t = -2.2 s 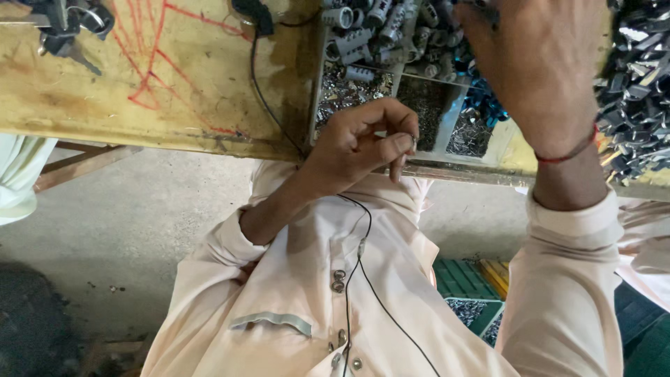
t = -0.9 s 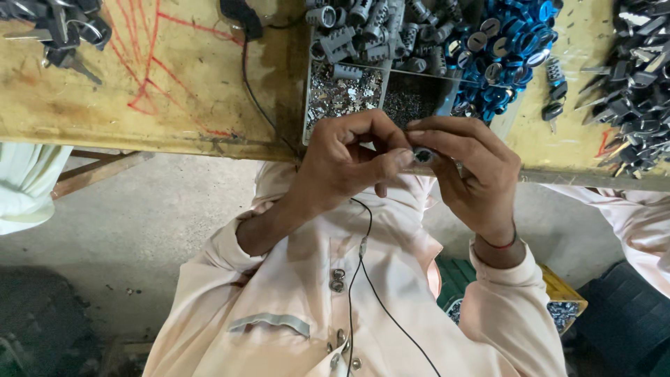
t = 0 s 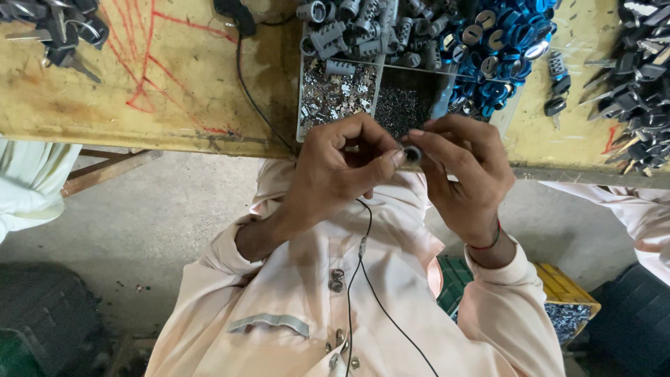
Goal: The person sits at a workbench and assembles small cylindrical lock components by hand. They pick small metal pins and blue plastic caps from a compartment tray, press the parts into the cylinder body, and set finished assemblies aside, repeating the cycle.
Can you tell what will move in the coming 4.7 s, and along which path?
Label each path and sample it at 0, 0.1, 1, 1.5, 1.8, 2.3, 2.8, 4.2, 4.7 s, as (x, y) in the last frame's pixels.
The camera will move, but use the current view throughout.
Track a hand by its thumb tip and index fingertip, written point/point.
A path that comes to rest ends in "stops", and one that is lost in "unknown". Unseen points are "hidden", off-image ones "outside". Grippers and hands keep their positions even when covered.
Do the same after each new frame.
grey lock cylinder: (411, 155) (408, 155) (411, 163) (420, 168) (414, 170) (401, 154) (419, 153) (421, 160) (415, 183)
blue lock cap: hidden hidden hidden hidden hidden hidden (483, 143) (432, 160) (421, 180)
tiny metal lock shutter: (403, 153) (400, 153) (406, 159) (414, 162) hidden hidden hidden hidden hidden
left hand: (399, 159)/(391, 156) (397, 156)/(386, 156) (405, 161)/(393, 156) (405, 166)/(399, 160) (410, 170)/(396, 161) (400, 166)/(402, 151) (393, 179)/(419, 160) (404, 177)/(409, 168) (402, 200)/(410, 188)
right hand: (420, 143)/(421, 134) (416, 147)/(422, 138) (421, 155)/(427, 149) (428, 162)/(439, 155) (430, 161)/(434, 159) (459, 127)/(467, 115) (495, 138)/(494, 133) (445, 159)/(449, 151) (428, 181)/(439, 171)

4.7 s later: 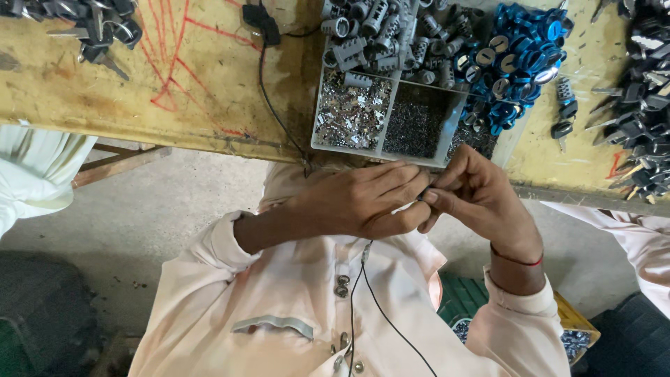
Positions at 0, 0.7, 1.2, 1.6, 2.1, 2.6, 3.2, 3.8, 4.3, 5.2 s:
grey lock cylinder: (421, 195) (425, 165) (426, 171) (430, 186) (428, 190) (430, 200) (414, 170) (480, 197) hidden hidden
blue lock cap: (427, 193) (435, 167) (435, 174) (438, 185) (438, 192) (441, 203) (423, 171) (481, 186) hidden hidden
black keys on ring with blue-capped cylinder: (566, 110) (566, 110) (595, 137) (474, 174) (454, 177) (454, 192) (423, 150) (506, 177) hidden hidden
left hand: (407, 211)/(416, 200) (431, 174)/(442, 152) (433, 182)/(443, 158) (431, 191)/(444, 168) (431, 203)/(442, 176) (429, 211)/(435, 191) (415, 180)/(410, 159) (393, 177)/(385, 184) (355, 134)/(356, 130) (361, 132)/(361, 122)
right hand: (434, 194)/(445, 185) (541, 156)/(566, 139) (582, 151)/(604, 143) (462, 188)/(510, 190) (469, 196)/(495, 193) (471, 206)/(496, 208) (410, 198)/(464, 172) (482, 182)/(526, 121) (420, 145)/(427, 133) (430, 135)/(437, 128)

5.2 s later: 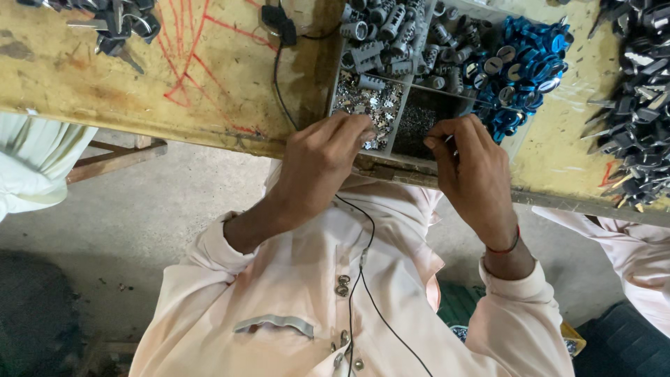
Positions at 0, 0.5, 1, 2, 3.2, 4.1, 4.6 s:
tiny metal lock shutter: hidden (377, 132) (436, 161) (438, 170) (439, 169) (436, 176) (419, 160)
left hand: (366, 135)/(366, 126) (374, 136)/(366, 129) (417, 166)/(428, 152) (427, 179)/(437, 161) (429, 168)/(436, 163) (425, 176)/(431, 169) (413, 163)/(417, 162)
right hand: (431, 140)/(439, 134) (447, 141)/(447, 132) (446, 165)/(433, 165) (444, 173)/(436, 168) (432, 175)/(451, 178) (430, 179)/(452, 179) (504, 140)/(519, 138)

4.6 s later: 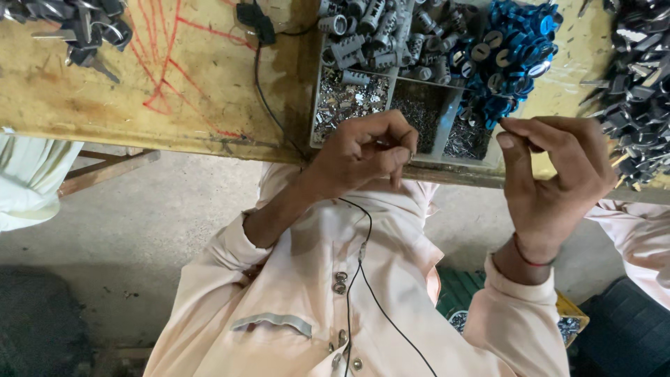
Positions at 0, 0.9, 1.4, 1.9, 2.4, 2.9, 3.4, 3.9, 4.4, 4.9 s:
grey lock cylinder: hidden (433, 167) (422, 162) (415, 153) (417, 140) (428, 147) (413, 150) (423, 166) (418, 184) (420, 208)
blue lock cap: hidden hidden hidden hidden hidden (505, 78) (437, 159) (431, 166) (422, 183) (429, 208)
tiny metal lock shutter: (411, 153) (416, 173) (414, 164) hidden hidden hidden hidden hidden hidden hidden
left hand: (406, 156)/(410, 155) (406, 172)/(412, 168) (408, 168)/(400, 163) (404, 160)/(404, 149) (411, 157)/(415, 132) (413, 159)/(420, 146) (390, 166)/(415, 154) (407, 186)/(413, 177) (406, 201)/(417, 189) (427, 214)/(443, 196)
right hand: (497, 127)/(511, 125) (437, 171)/(430, 149) (436, 162)/(433, 143) (424, 165)/(426, 146) (463, 44)/(466, 42) (519, 65)/(513, 59) (438, 166)/(439, 139) (441, 174)/(442, 153) (432, 184)/(459, 152) (440, 216)/(457, 162)

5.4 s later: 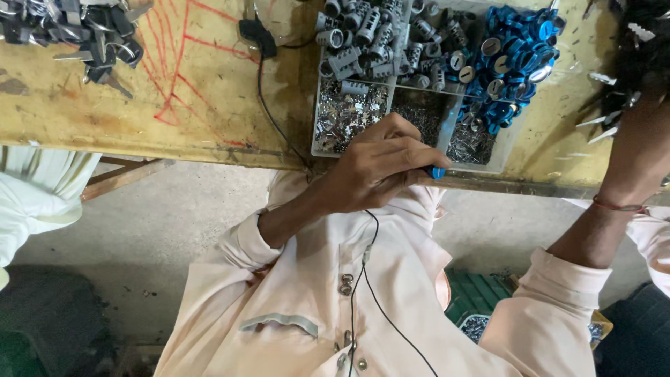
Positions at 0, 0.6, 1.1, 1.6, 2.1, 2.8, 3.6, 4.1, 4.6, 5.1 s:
grey lock cylinder: (427, 170) (428, 171) (429, 173) (434, 181) (472, 151) (537, 99) stops
blue lock cap: (437, 172) (437, 173) (439, 174) (443, 182) (479, 155) (539, 109) stops
pair of black keys on ring: hidden hidden (623, 105) (508, 181) (453, 199) (535, 134) stops
tiny metal lock shutter: hidden hidden hidden hidden hidden hidden hidden hidden (391, 151) (428, 163)
left hand: (433, 182)/(444, 159) (435, 184)/(445, 161) (434, 183)/(444, 162) (428, 180)/(447, 165) (442, 207)/(452, 184) (358, 141)/(360, 137) (353, 145)/(356, 141) (368, 150)/(362, 144) (385, 153)/(385, 143) (414, 168)/(420, 153)
right hand: (621, 88)/(633, 68) (629, 111)/(627, 107) (622, 115)/(628, 116) (509, 175)/(516, 160) (462, 196)/(460, 168) (447, 154)/(446, 147) (411, 146)/(418, 137) (411, 145)/(417, 138) (421, 142)/(423, 131) (432, 179)/(437, 169)

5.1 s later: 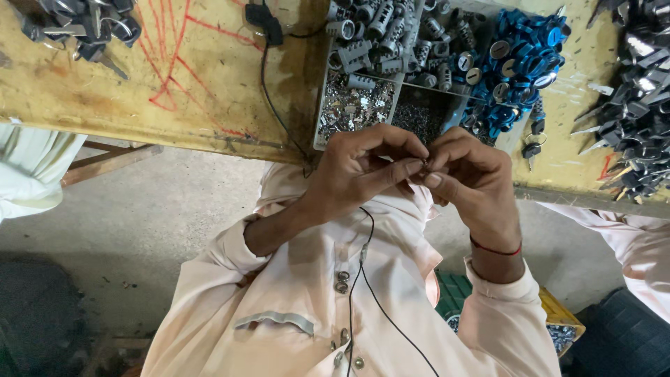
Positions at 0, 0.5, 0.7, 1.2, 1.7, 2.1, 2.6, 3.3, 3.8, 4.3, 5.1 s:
tiny metal lock shutter: (425, 163) (423, 177) (423, 179) (418, 161) (432, 163) (436, 170) (436, 173) (422, 184) (425, 184) (409, 164) (427, 156)
left hand: (412, 167)/(418, 153) (411, 179)/(420, 167) (412, 185)/(414, 170) (410, 165)/(412, 155) (425, 166)/(427, 153) (423, 176)/(431, 166) (421, 179)/(429, 166) (415, 189)/(418, 181) (409, 190)/(414, 184) (402, 165)/(404, 162) (419, 157)/(417, 154)
right hand: (429, 179)/(434, 169) (425, 183)/(429, 175) (425, 187)/(447, 159) (482, 153)/(491, 152) (439, 175)/(456, 167) (440, 180)/(445, 175) (439, 181)/(447, 172) (424, 186)/(434, 184) (426, 203)/(445, 177) (496, 88)/(493, 75) (449, 161)/(440, 143)

